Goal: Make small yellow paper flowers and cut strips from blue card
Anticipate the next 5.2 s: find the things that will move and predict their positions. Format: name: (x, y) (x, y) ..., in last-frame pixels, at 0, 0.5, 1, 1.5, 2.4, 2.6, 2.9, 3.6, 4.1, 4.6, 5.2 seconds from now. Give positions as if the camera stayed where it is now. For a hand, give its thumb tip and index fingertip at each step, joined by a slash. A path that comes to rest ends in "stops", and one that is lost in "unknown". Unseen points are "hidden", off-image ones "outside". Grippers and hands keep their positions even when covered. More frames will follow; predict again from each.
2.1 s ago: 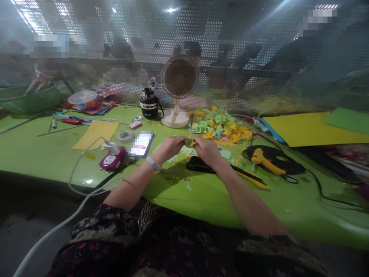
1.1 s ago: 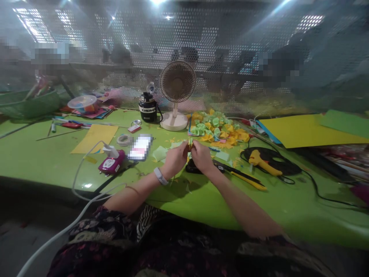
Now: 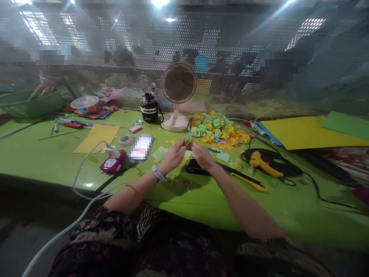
small yellow paper flower: (188, 142) (191, 142) (192, 145) (185, 139) (176, 144) stops
black-handled scissors: hidden hidden hidden (197, 150) (196, 150) (198, 151) (199, 150) (205, 144) (199, 142) (203, 134) (204, 133)
light green paper square: hidden hidden hidden hidden hidden (164, 137) (169, 133) (173, 132) (179, 133) (183, 139) (184, 139)
left hand: (185, 147)/(192, 143) (188, 144)/(191, 142) (186, 144)/(186, 145) (179, 141)/(178, 142) (163, 151)/(161, 148) (169, 142)/(166, 139) (168, 131)/(168, 130) (173, 133)/(169, 133) (178, 135)/(174, 136) (181, 139)/(176, 138) (181, 143)/(180, 135)
right hand: (191, 146)/(185, 149) (192, 145)/(191, 148) (194, 144)/(191, 145) (193, 142)/(193, 141) (202, 156)/(203, 153) (203, 157)/(205, 155) (205, 156)/(206, 156) (206, 149)/(207, 149) (194, 144)/(199, 143) (196, 135)/(199, 136) (195, 136)/(199, 136)

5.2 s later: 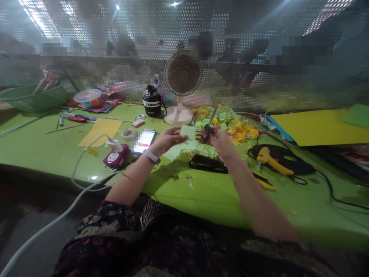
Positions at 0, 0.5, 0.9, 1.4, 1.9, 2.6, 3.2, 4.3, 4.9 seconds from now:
black-handled scissors: (209, 128) (205, 129) (198, 135) (196, 140) stops
light green paper square: (188, 133) (189, 137) (186, 136) (176, 122) (175, 121) (179, 123) stops
left hand: (185, 138)/(183, 129) (190, 139)/(185, 133) (190, 140)/(188, 135) (182, 127)/(179, 125) (182, 125)/(179, 123) (185, 128)/(183, 126) (186, 128)/(183, 126) (186, 129)/(183, 127) (187, 131)/(184, 129)
right hand: (200, 130)/(204, 131) (197, 135)/(200, 133) (191, 141)/(196, 139) (188, 143)/(195, 144) (188, 143)/(195, 147) stops

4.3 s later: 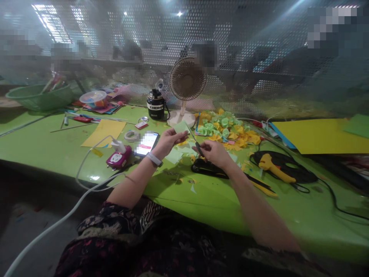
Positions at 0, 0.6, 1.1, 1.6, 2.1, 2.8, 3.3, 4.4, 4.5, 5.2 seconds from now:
black-handled scissors: (197, 144) (197, 143) (195, 146) (195, 147) (199, 146) (205, 151) hidden hidden hidden hidden
light green paper square: (181, 129) (182, 129) (181, 135) (182, 138) (181, 138) (178, 139) (185, 143) (186, 157) stops
thin light green paper strip: hidden hidden hidden hidden hidden hidden (191, 142) (191, 136) (192, 135) (192, 141)
left hand: (189, 133)/(186, 130) (190, 135)/(187, 133) (181, 126)/(186, 125) (184, 136)/(186, 124) (184, 134)/(184, 126) (182, 132)/(181, 128) (190, 138)/(188, 134) (185, 135)/(185, 135) (186, 135)/(186, 135) (187, 142)/(186, 141)
right hand: (191, 148)/(200, 152) (191, 147)/(199, 152) (189, 149)/(198, 154) (187, 150)/(197, 155) (195, 147)/(198, 153) (206, 153)/(211, 155) (190, 146)/(192, 150) (196, 140)/(197, 142) (196, 139)/(196, 140) (196, 141)/(198, 144)

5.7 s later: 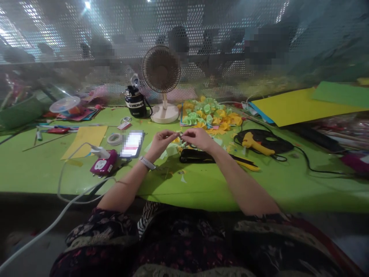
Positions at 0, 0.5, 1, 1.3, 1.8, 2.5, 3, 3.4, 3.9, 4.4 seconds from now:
blue-handled quilling tool: hidden hidden (205, 130) (194, 128) (192, 129) (191, 129) (197, 127) (196, 128) (185, 131) hidden
right hand: (179, 138)/(182, 140) (199, 131)/(199, 131) (205, 134)/(204, 133) (191, 129)/(190, 129) (183, 132)/(182, 131) (184, 131)/(184, 132) (189, 129)/(187, 129) (188, 130)/(186, 130) (181, 131)/(185, 138) (180, 133)/(183, 140)

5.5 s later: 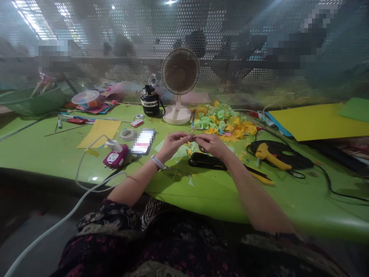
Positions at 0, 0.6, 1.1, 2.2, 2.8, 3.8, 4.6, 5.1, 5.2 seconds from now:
thin light green paper strip: (193, 136) (191, 136) (190, 133) (189, 134) (188, 133) (187, 132) (187, 134) (185, 133) (184, 133)
left hand: (193, 137)/(192, 137) (190, 135)/(189, 135) (188, 131)/(185, 134) (188, 132)/(186, 132) (186, 129)/(184, 132) (185, 129)/(184, 129) (185, 130)/(183, 129) (184, 128)/(182, 128) (184, 127)/(181, 128)

